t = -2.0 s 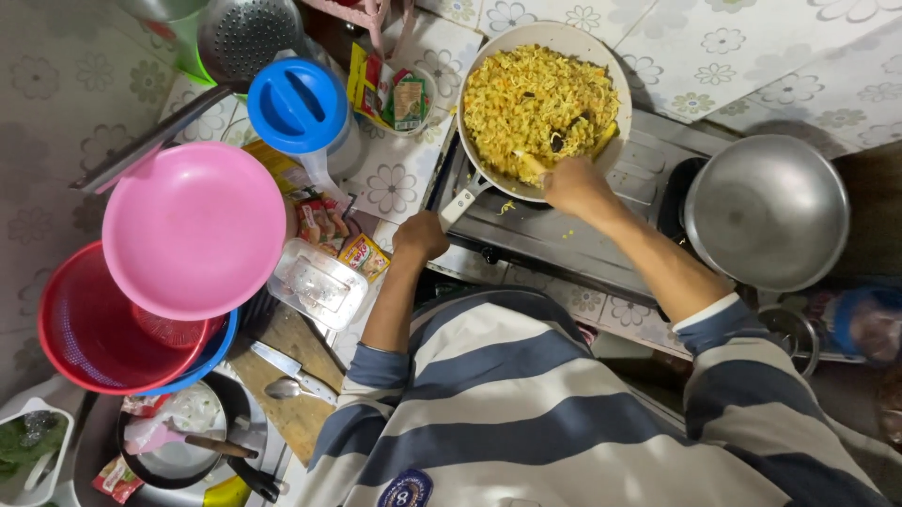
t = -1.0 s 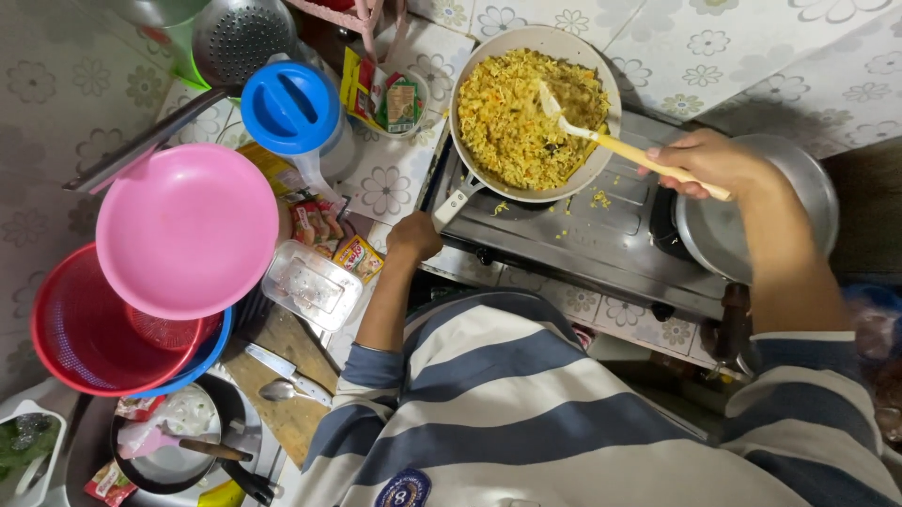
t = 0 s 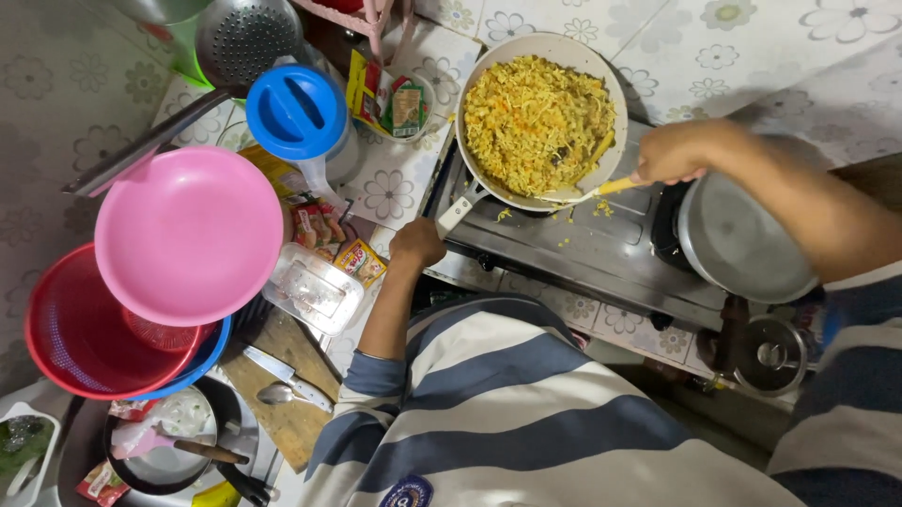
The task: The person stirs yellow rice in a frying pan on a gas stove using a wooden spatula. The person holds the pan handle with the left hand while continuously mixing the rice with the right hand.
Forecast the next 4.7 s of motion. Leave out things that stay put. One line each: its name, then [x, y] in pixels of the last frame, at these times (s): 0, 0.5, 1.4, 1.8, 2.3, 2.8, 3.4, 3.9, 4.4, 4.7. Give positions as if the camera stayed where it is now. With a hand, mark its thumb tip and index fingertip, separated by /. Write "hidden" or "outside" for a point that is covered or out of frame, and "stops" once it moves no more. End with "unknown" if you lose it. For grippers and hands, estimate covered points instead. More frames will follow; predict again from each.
white spatula with wooden handle: [603, 189] [560, 170] [602, 149] [630, 136] [595, 127] [636, 123] [615, 173] [579, 215] [519, 197] [534, 185]
right hand: [641, 180]/[665, 190] [569, 191]/[585, 201] [645, 157]/[638, 180] [670, 161]/[663, 171] [624, 168]/[627, 156] [676, 161]/[678, 153] [659, 202]/[659, 185] [621, 250]/[616, 234] [526, 245]/[532, 232] [540, 226]/[549, 216]

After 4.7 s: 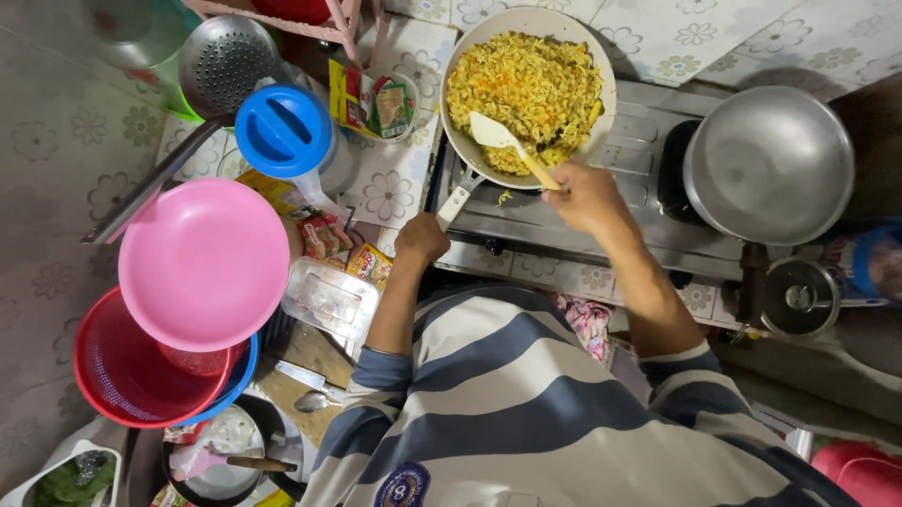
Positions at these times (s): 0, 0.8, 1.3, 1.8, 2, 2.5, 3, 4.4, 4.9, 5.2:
white spatula with wooden handle: [531, 163] [631, 115] [604, 74] [576, 115] [575, 129] [586, 138] [635, 51] [584, 95] [599, 101] [615, 92]
right hand: [543, 203]/[551, 191] [632, 152]/[645, 152] [626, 101]/[637, 97] [596, 151]/[598, 130] [594, 171]/[597, 144] [612, 196]/[611, 169] [682, 89]/[678, 90] [610, 103]/[620, 110] [634, 108]/[628, 107] [654, 99]/[647, 98]

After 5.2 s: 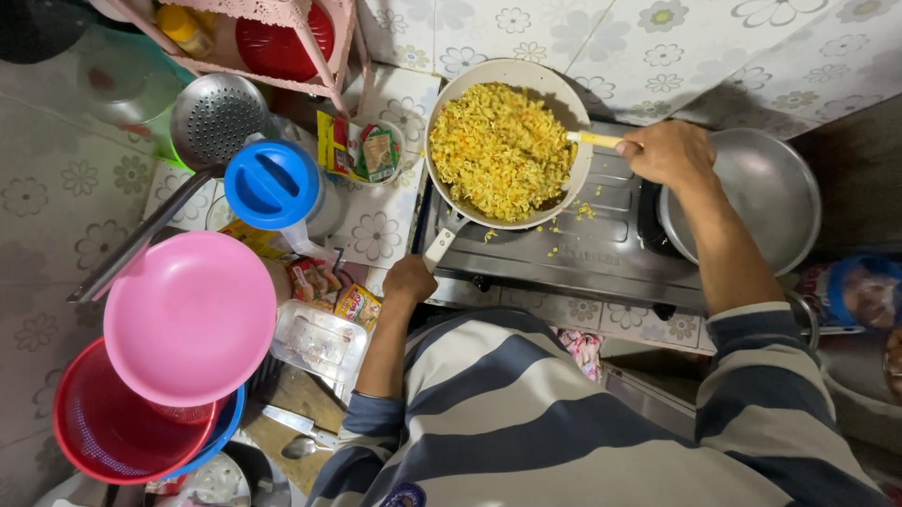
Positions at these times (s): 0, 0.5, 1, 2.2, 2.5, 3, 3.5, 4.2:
white spatula with wooden handle: [591, 138] [585, 113] [581, 111] [566, 123] [568, 134] [599, 82] [496, 48] hidden
right hand: [627, 146]/[621, 143] [619, 134]/[621, 127] [615, 136]/[620, 125] [600, 149]/[604, 138] [604, 156]/[607, 150] [639, 105]/[656, 83] [553, 28]/[564, 44] [447, 96]/[468, 100]

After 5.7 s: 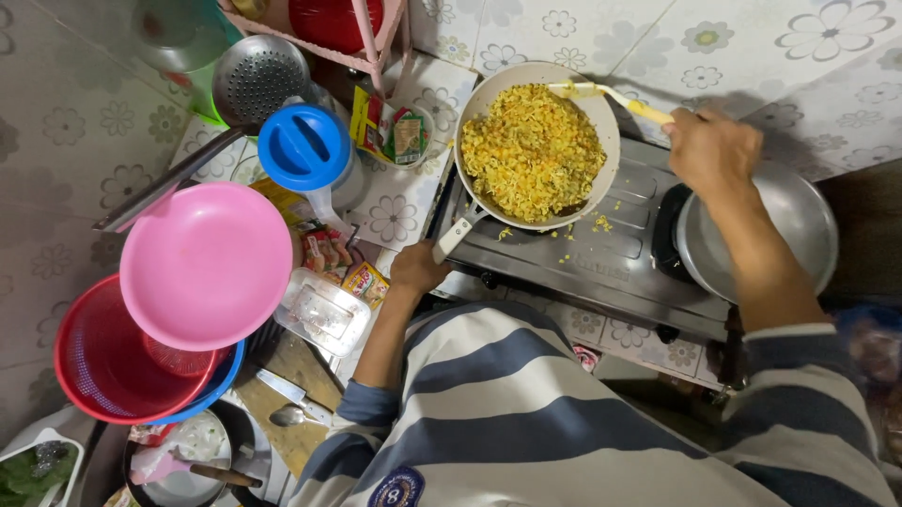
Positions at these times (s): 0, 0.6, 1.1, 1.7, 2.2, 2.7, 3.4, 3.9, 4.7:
white spatula with wooden handle: [634, 106] [574, 80] [539, 95] [612, 123] [602, 78] [501, 68] [498, 147] [569, 156] [650, 111]
left hand: [451, 266]/[436, 253] [439, 273]/[427, 260] [425, 275]/[423, 262] stops
right hand: [670, 126]/[673, 119] [599, 105]/[616, 93] [572, 86]/[581, 88] [657, 134]/[659, 121] [641, 80]/[648, 71] [518, 68]/[544, 62] [539, 136]/[546, 141] [622, 150]/[610, 145] [687, 137]/[698, 118]

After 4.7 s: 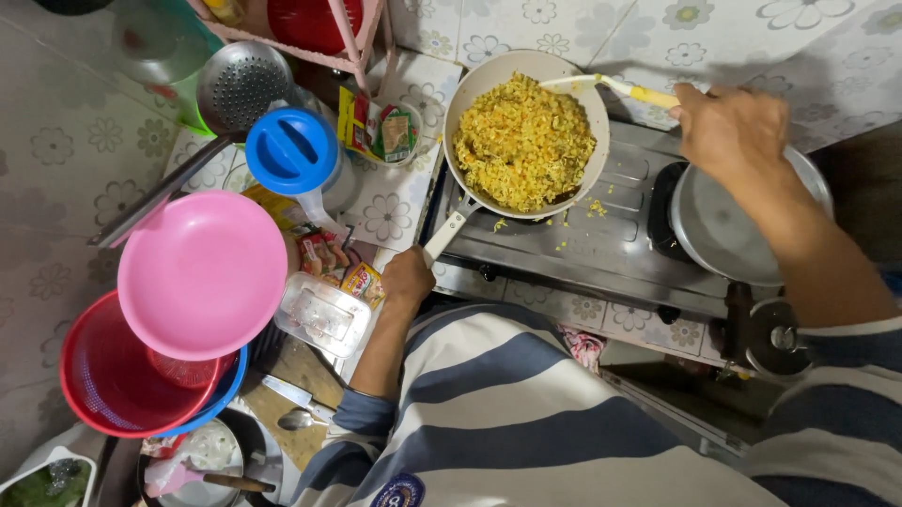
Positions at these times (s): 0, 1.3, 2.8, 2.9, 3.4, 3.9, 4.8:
white spatula with wooden handle: [634, 92] [573, 136] [607, 125] [609, 119] [588, 140] [563, 149] [620, 147]
right hand: [672, 115]/[683, 95] [604, 141]/[607, 147] [643, 148]/[643, 142] [630, 149]/[641, 127] [625, 173]/[621, 158] [591, 162]/[599, 169] [658, 177]/[654, 163]

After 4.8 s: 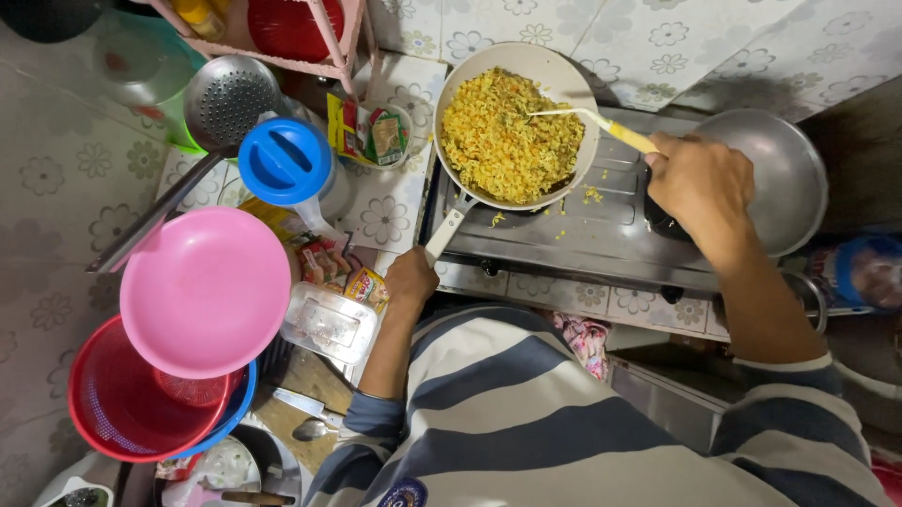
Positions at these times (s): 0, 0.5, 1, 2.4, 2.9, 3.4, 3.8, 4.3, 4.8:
white spatula with wooden handle: [615, 130] [555, 187] [561, 159] [543, 158] [511, 163] [497, 174] [548, 148] [594, 143] [600, 159]
right hand: [655, 156]/[650, 143] [577, 222]/[575, 207] [581, 190]/[579, 179] [584, 193]/[587, 179] [547, 189]/[550, 182] [532, 203]/[522, 186] [590, 166]/[580, 161] [641, 157]/[639, 143] [657, 183]/[652, 171]

